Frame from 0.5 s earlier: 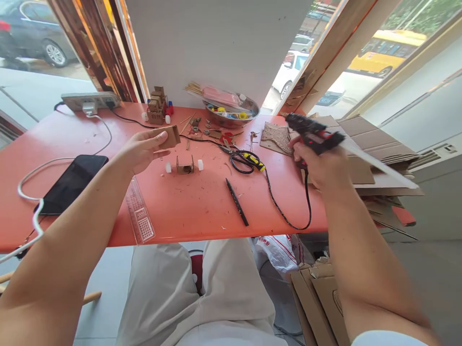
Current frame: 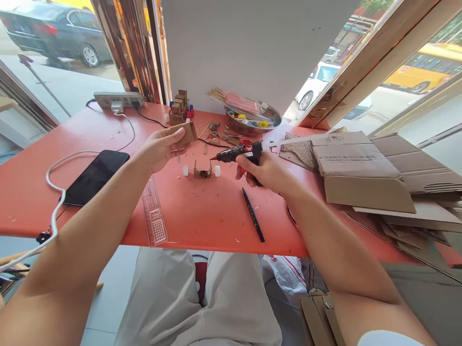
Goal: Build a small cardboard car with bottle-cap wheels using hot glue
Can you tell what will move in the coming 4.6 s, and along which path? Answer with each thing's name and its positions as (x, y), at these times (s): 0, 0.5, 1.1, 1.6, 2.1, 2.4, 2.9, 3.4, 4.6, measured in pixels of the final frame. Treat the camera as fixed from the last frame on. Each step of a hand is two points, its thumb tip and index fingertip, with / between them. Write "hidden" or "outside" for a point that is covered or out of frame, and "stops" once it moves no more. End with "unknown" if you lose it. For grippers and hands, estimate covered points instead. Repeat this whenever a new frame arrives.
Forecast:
black hot glue gun: (243, 154) (239, 157) (239, 157) (240, 159) (242, 161) (242, 163) (241, 166) (229, 156) (221, 159)
left hand: (188, 129)/(188, 128) (188, 125)/(187, 128) (189, 126)/(191, 128) (188, 126)/(190, 128) (187, 123)/(185, 128) (187, 124)/(186, 127) (183, 124)/(186, 126) (178, 118)/(183, 121) (178, 118)/(180, 112)
right hand: (222, 158)/(239, 173) (222, 159)/(241, 177) (222, 159)/(241, 177) (223, 163)/(244, 182) (225, 166)/(246, 185) (222, 169)/(244, 182) (225, 172)/(246, 189) (213, 160)/(231, 175) (204, 162)/(224, 178)

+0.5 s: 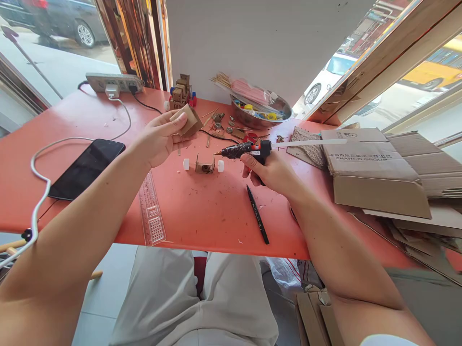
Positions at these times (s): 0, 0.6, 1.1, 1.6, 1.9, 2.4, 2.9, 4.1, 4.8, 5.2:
black hot glue gun: (248, 151) (247, 152) (248, 153) (250, 156) (250, 158) (248, 161) (235, 150) (226, 154) (227, 154) (227, 158)
left hand: (190, 113)/(189, 117) (191, 114)/(193, 117) (190, 114)/(192, 117) (188, 111)/(186, 117) (189, 112)/(187, 116) (184, 112)/(187, 114) (179, 105)/(185, 109) (178, 105)/(181, 98) (178, 106)/(180, 102) (178, 107)/(180, 105)
right hand: (227, 153)/(247, 173) (227, 153)/(245, 172) (228, 157)/(249, 178) (230, 161)/(252, 182) (227, 164)/(250, 179) (230, 168)/(251, 187) (219, 153)/(235, 170) (207, 155)/(228, 174) (210, 157)/(227, 174) (209, 162)/(229, 175)

